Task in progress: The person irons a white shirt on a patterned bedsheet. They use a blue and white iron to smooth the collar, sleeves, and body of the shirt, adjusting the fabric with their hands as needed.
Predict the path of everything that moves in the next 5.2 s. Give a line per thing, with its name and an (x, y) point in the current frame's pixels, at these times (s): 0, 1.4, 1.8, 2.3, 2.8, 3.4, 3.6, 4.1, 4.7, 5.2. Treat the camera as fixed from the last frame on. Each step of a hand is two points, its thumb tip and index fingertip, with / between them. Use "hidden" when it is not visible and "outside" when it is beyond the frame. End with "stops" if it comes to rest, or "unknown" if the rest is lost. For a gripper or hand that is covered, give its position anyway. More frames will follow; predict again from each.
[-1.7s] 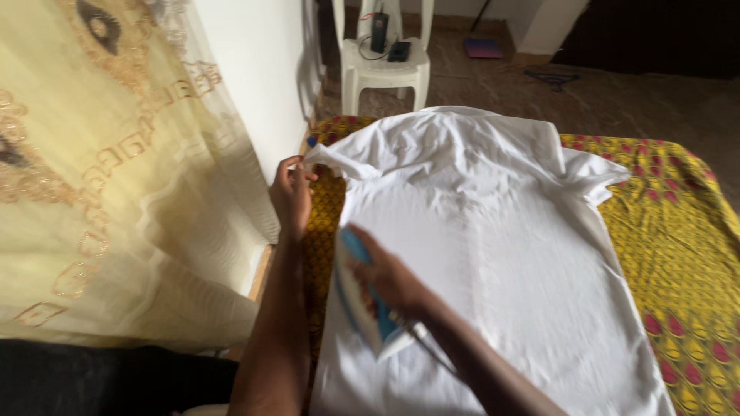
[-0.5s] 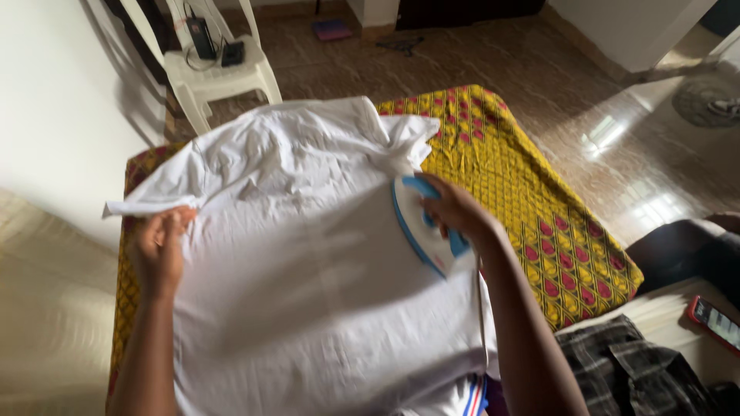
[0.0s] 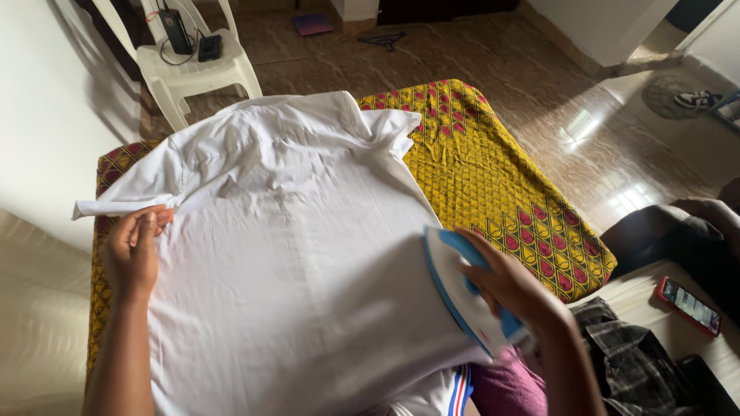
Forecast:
blue and white iron: (472, 291) (517, 206) (517, 206) (517, 206) (517, 206) (517, 206) (517, 206) (528, 231) (274, 324) (208, 313)
white short-sleeved shirt: (298, 248) (318, 263) (314, 298) (329, 310) (328, 312) (316, 328) (316, 328) (316, 328) (329, 291) (320, 281)
left hand: (147, 214)/(161, 209) (190, 355)/(170, 366) outside outside outside (160, 394)/(145, 399) (251, 354)/(239, 330) (143, 330)/(134, 324) (195, 213)/(185, 216) (184, 209)/(178, 213)
right hand: (458, 267)/(458, 233) (477, 275)/(489, 271) (534, 357)/(525, 342) (508, 324)/(509, 315) (527, 328)/(519, 331) (574, 234)/(596, 211) (527, 197)/(549, 167) (542, 208)/(541, 198) (320, 287)/(303, 250) (274, 293)/(258, 256)

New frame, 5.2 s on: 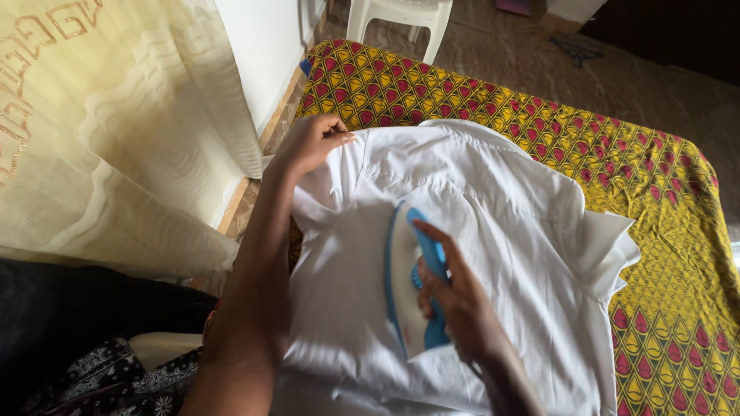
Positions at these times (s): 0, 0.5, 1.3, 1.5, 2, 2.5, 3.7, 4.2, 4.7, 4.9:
blue and white iron: (417, 280) (457, 190) (408, 229) (381, 254) (390, 247) (479, 229) (659, 380) (660, 378) (650, 347) (660, 358)
white short-sleeved shirt: (445, 277) (443, 285) (450, 281) (452, 278) (451, 280) (441, 283) (499, 289) (477, 281) (482, 283) (465, 270)
left hand: (353, 138)/(343, 138) (352, 140)/(345, 139) (354, 143)/(346, 145) (354, 144)/(344, 145) (351, 143)/(341, 140) (353, 143)/(340, 141) (510, 210)/(513, 189) (629, 234)/(615, 223) (627, 229)/(632, 219) (566, 204)/(564, 189)
right hand: (424, 273)/(421, 227) (459, 168)/(471, 133) (411, 216)/(418, 175) (388, 243)/(396, 196) (384, 239)/(387, 195) (473, 223)/(476, 197) (581, 367)/(570, 313) (610, 379)/(589, 324) (603, 337)/(588, 292) (609, 335)/(593, 289)

